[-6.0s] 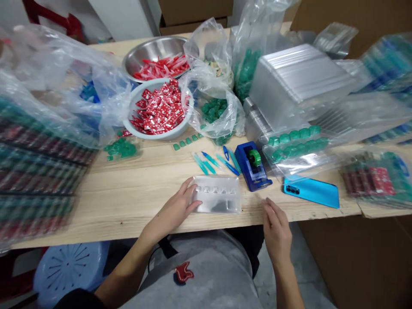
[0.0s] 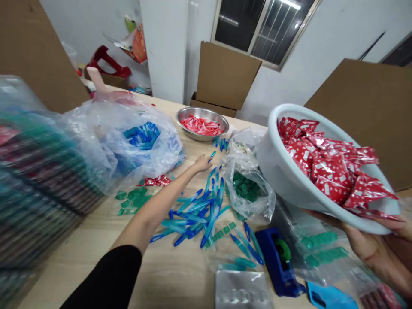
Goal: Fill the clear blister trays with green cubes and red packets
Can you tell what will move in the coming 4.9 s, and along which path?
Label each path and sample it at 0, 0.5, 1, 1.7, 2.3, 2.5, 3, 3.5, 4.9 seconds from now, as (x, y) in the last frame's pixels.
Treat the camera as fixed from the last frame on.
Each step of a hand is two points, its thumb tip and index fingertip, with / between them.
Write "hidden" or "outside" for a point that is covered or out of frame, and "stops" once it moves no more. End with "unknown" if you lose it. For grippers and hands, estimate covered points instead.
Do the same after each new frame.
light blue bowl of red packets: hidden (288, 143) (198, 136) (196, 158) (199, 161) stops
blue and teal pen: (212, 156) (213, 177) hidden hidden hidden hidden hidden hidden hidden
left hand: (215, 171)/(214, 166) (216, 191)/(215, 186) (179, 157)/(177, 152) unknown

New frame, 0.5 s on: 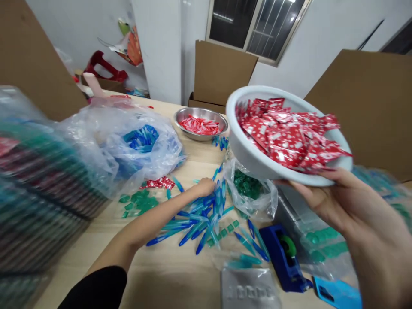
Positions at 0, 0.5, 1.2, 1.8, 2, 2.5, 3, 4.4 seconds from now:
light blue bowl of red packets: (288, 137) (197, 136) (197, 157) (200, 160) stops
left hand: (219, 189)/(218, 185) (180, 158)/(177, 153) unknown
right hand: (310, 168)/(306, 146) (205, 142)/(201, 143) (206, 166)/(203, 167) (214, 218)/(212, 207) (224, 239)/(218, 223) (252, 267)/(246, 246) (243, 276)/(236, 260) (195, 293)/(193, 265)

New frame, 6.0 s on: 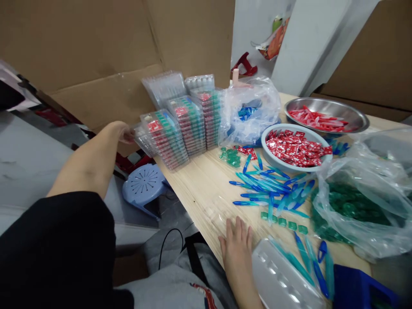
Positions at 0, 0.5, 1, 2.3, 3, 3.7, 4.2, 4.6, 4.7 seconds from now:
clear blister tray: hidden hidden (108, 61) (282, 225) (268, 242) (256, 218) (219, 181) (213, 182) (216, 184)
clear blister tray: hidden hidden (108, 61) (285, 226) (275, 244) (305, 259) (354, 287) (337, 275) (332, 272)
clear blister tray: hidden hidden (108, 61) (284, 226) (273, 244) (304, 260) (355, 290) (338, 277) (334, 274)
clear blister tray: hidden hidden (108, 61) (284, 226) (273, 244) (304, 260) (355, 290) (338, 277) (334, 274)
right hand: (224, 236)/(226, 221) (225, 235)/(226, 220) (226, 232)/(227, 218) (298, 254)/(284, 227) (278, 255)/(272, 249) (317, 280)/(308, 280) outside (350, 308)/outside (344, 302)/(347, 306)

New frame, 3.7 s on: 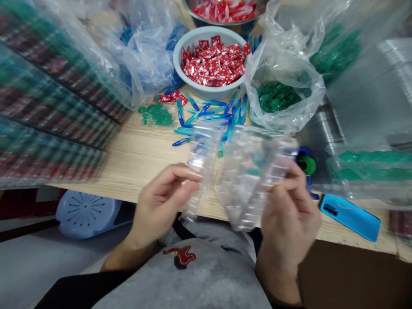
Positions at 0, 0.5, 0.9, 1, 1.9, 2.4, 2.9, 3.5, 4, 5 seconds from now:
clear blister tray: (201, 167) (157, 149) (156, 154) (162, 153) (187, 149) stops
clear blister tray: (256, 176) (296, 168) (284, 166) (280, 166) (227, 174) (172, 152) (137, 151) (143, 144) stops
clear blister tray: (256, 176) (294, 168) (280, 166) (276, 166) (231, 170) (237, 160) (240, 153) (203, 168) (130, 183) (122, 173)
clear blister tray: (256, 176) (301, 168) (291, 167) (288, 167) (233, 175) (246, 167) (258, 160) (219, 174) (251, 159) (222, 51)
left hand: (192, 181)/(199, 179) (162, 165)/(166, 163) (153, 164)/(164, 164) (165, 160)/(175, 160) (225, 192)/(227, 182) (167, 164)/(170, 160) (137, 154)/(145, 149) (205, 192)/(204, 194) (119, 210)/(132, 207) (137, 185)/(141, 176)
right hand: (269, 185)/(263, 192) (306, 185)/(306, 187) (295, 183)/(297, 185) (291, 182)/(293, 184) (238, 187)/(227, 188) unknown

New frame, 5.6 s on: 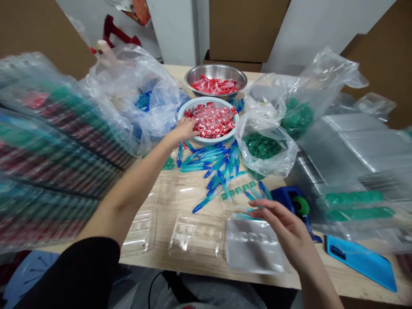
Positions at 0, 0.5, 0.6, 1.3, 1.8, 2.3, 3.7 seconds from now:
red patterned packet: hidden hidden (190, 114) (202, 188) (188, 190) stops
red patterned packet: hidden hidden hidden (209, 196) (229, 200) (213, 228) (187, 237)
red patterned packet: hidden hidden hidden (214, 210) (237, 225) (227, 255) (204, 241)
red patterned packet: hidden hidden hidden hidden hidden (194, 126) (136, 193)
left hand: (199, 133)/(199, 125) (199, 125)/(195, 120) (194, 119)/(191, 116) (209, 195)/(208, 178) (184, 195)/(187, 192) (194, 130)/(194, 124) (133, 202)/(137, 198)
right hand: (260, 209)/(252, 205) (259, 225)/(253, 222) (252, 220)/(246, 217) (211, 198)/(211, 184) (231, 207)/(234, 200) (217, 231)/(224, 231) (192, 239)/(188, 236)

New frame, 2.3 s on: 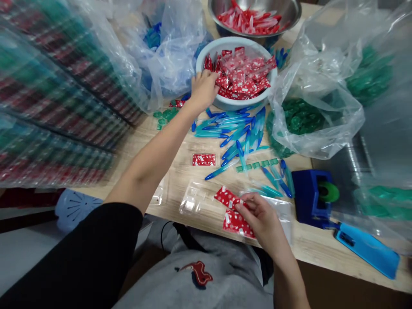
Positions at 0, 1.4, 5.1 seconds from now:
red patterned packet: (229, 198) (189, 201) (153, 181)
red patterned packet: (238, 223) (216, 207) (215, 208)
red patterned packet: (218, 80) (147, 152) (154, 152)
left hand: (218, 85)/(217, 77) (148, 160)/(151, 157) (142, 165)/(147, 160)
right hand: (234, 203)/(239, 203) (207, 205)/(203, 201) outside

